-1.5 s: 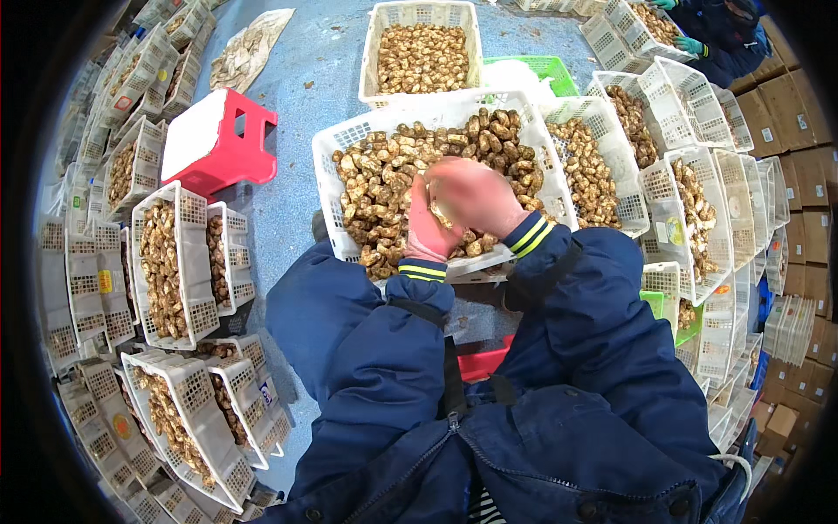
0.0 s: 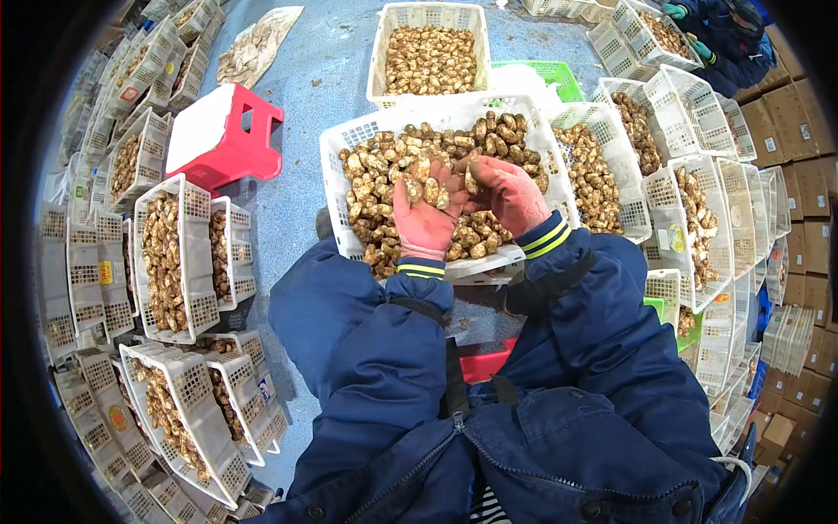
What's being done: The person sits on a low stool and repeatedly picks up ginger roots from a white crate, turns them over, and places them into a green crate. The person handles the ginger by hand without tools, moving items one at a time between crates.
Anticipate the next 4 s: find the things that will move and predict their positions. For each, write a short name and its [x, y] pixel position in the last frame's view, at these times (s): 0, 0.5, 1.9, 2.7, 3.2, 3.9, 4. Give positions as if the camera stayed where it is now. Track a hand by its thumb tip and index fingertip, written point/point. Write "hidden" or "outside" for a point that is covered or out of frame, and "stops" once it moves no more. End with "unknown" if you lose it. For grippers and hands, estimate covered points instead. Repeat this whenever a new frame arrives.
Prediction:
handful of ginger roots: hidden hidden hidden [433, 180] [428, 187] [442, 195] [443, 195]
left hand: [401, 180]/[427, 163] [393, 186]/[418, 167] [437, 195]/[458, 201] [395, 173]/[422, 153] [388, 176]/[415, 156] [400, 174]/[427, 154] [403, 173]/[430, 154]
right hand: [481, 163]/[460, 170] [473, 180]/[458, 174] [446, 198]/[451, 198] [475, 181]/[473, 163] [496, 150]/[483, 134] [478, 164]/[464, 155] [475, 164]/[458, 165]

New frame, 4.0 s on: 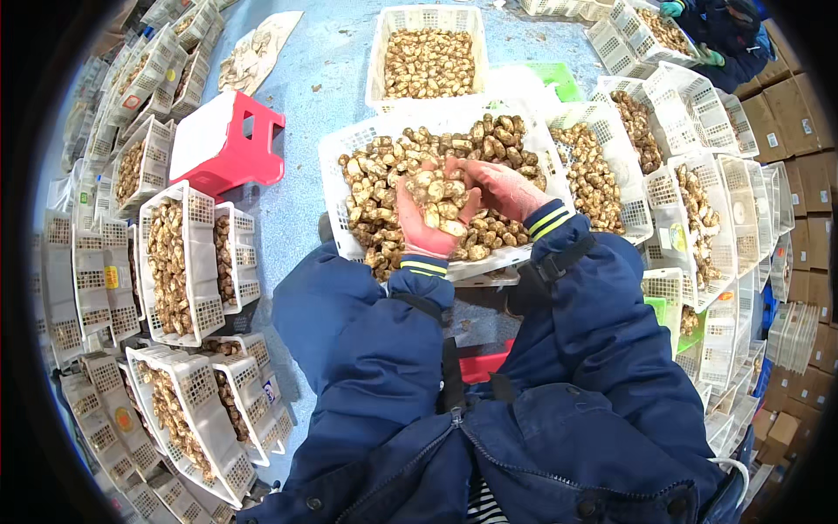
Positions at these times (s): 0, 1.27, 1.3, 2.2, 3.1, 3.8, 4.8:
handful of ginger roots: [440, 199] [436, 197] [436, 197] [430, 200] [453, 214] [436, 205] [433, 197]
left hand: [400, 178]/[426, 159] [403, 180]/[432, 161] [404, 181]/[432, 161] [391, 185]/[414, 166] [426, 177]/[457, 164] [407, 178]/[431, 161] [396, 181]/[416, 162]
right hand: [471, 168]/[454, 169] [445, 198]/[457, 181] [446, 197]/[457, 181] [478, 151]/[464, 151] [460, 184]/[453, 179] [466, 176]/[461, 161] [607, 140]/[583, 144]

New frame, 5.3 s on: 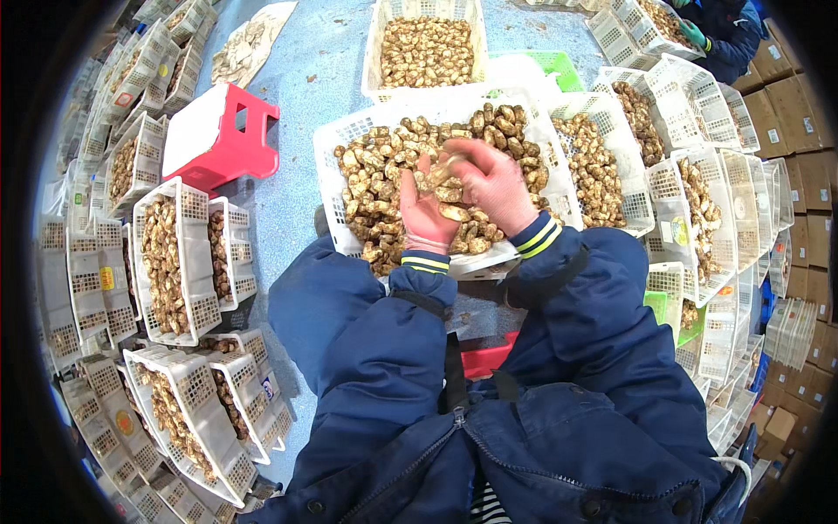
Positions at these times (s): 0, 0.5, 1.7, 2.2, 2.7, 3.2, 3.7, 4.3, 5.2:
ginger root: hidden hidden [652, 178] [632, 330] hidden hidden hidden hidden hidden
ginger root: hidden hidden hidden hidden hidden [463, 152] [495, 141] [489, 151] [504, 138]
left hand: [405, 173]/[428, 155] [395, 173]/[412, 157] [398, 168]/[416, 155] [401, 171]/[420, 162] [415, 177]/[433, 169] [406, 176]/[425, 165] [428, 175]/[450, 172] [459, 186]/[463, 176] [411, 171]/[452, 169]
right hand: [455, 170]/[447, 153] [587, 139]/[565, 138] [652, 203]/[653, 169] [629, 334]/[633, 319] [648, 225]/[644, 205] [480, 160]/[473, 144] [509, 142]/[485, 135] [501, 152]/[489, 154] [519, 136]/[498, 113]

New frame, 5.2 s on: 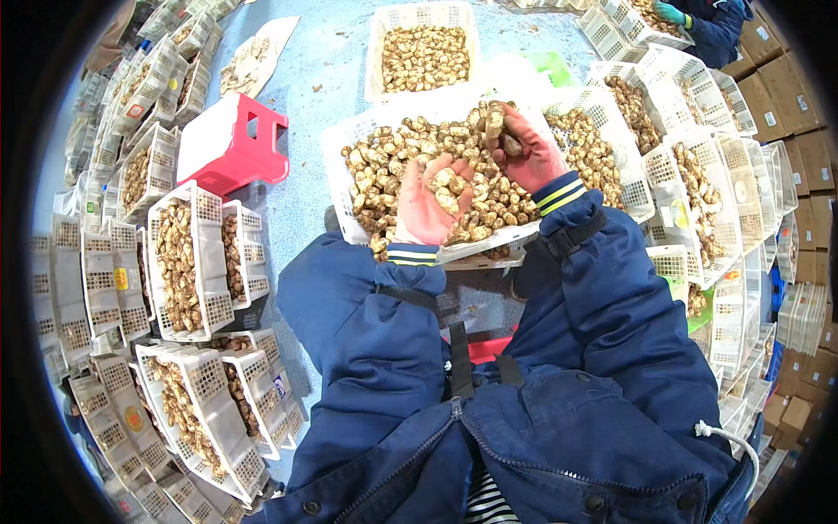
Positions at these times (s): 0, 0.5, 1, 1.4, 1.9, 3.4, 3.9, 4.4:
handful of ginger roots: [448, 189] [437, 181] [438, 182] [427, 186] hidden hidden hidden hidden
ginger root: [494, 126] [619, 143] hidden hidden hidden hidden hidden hidden
left hand: [411, 161]/[449, 159] [421, 167]/[432, 150] [418, 168]/[434, 160] [411, 164]/[420, 157] [387, 133]/[410, 130] [428, 191]/[443, 213] [441, 188]/[456, 199] [428, 175]/[451, 176]
right hand: [506, 122]/[487, 104] [629, 149]/[618, 120] [613, 325]/[614, 313] [602, 325]/[606, 312] [642, 231]/[647, 216] [472, 159]/[480, 157] [469, 170]/[484, 171] [439, 182]/[441, 173]

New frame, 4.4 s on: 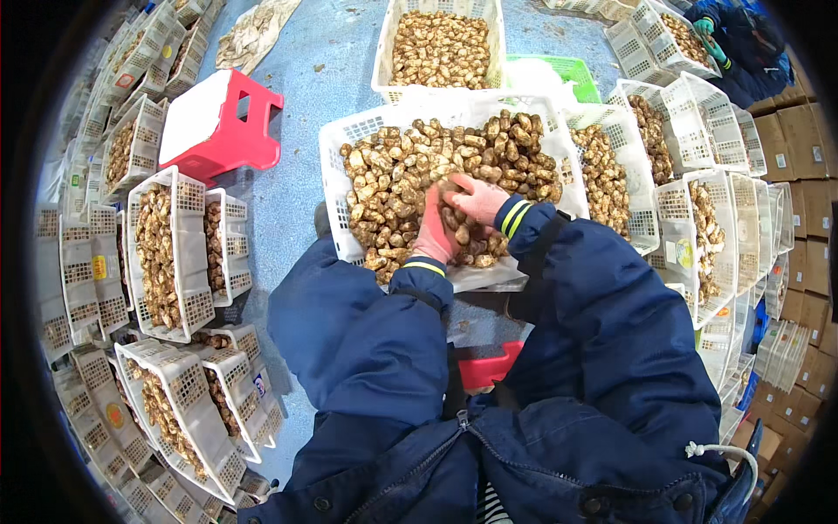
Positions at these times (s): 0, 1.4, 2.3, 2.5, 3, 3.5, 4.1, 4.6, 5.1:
handful of ginger roots: [453, 210] [434, 193] [439, 193] [448, 194] [458, 196] [465, 204] [443, 201] [432, 197] [430, 196]
ginger root: hidden hidden [458, 186] [500, 157] hidden hidden hidden hidden hidden
ginger root: hidden hidden hidden hidden hidden [509, 140] [525, 149] [528, 144] [508, 158]
left hand: [436, 186]/[460, 188] [390, 189]/[431, 156] [405, 185]/[438, 160] [406, 184]/[439, 159] [416, 180]/[461, 162] [429, 181]/[460, 164] [403, 184]/[429, 164] [383, 189]/[408, 158] [382, 189]/[408, 160]
right hand: [448, 198]/[449, 184] [524, 153]/[510, 134] [468, 191]/[462, 171] [521, 148]/[497, 137] [603, 149]/[633, 135] [527, 153]/[516, 130] [535, 157]/[519, 141] [546, 148]/[519, 138] [500, 176]/[511, 134]

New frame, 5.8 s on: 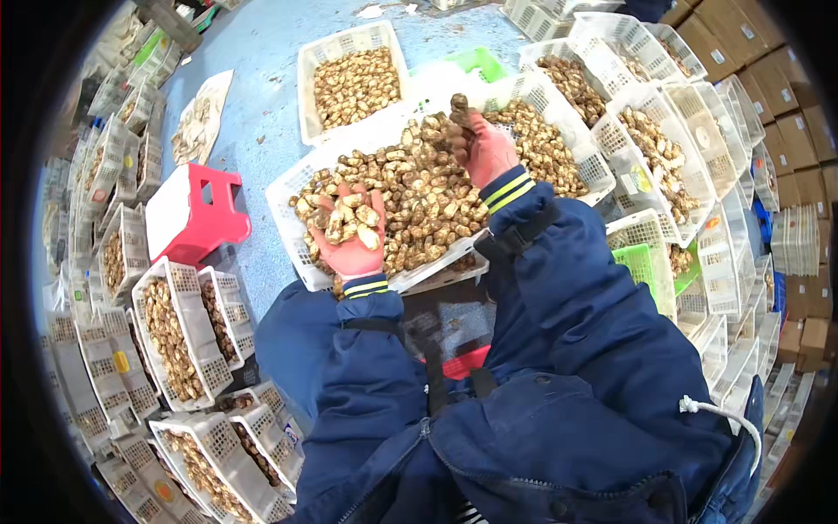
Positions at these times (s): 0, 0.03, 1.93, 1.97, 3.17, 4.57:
handful of ginger roots: [350, 219] [350, 219] [325, 220] [326, 220] [370, 227] [370, 221]
small green plastic basket: [634, 269] [634, 269] [623, 299] [624, 302] [614, 264] [614, 264]
left hand: [311, 226]/[322, 199] [311, 226]/[322, 198] [304, 217]/[311, 200] [304, 216]/[312, 199] [338, 219]/[353, 194] [339, 222]/[356, 194]
right hand: [463, 107]/[451, 120] [467, 107]/[454, 121] [645, 310]/[643, 313] [652, 303]/[649, 306] [388, 251]/[364, 221] [394, 207]/[374, 181]

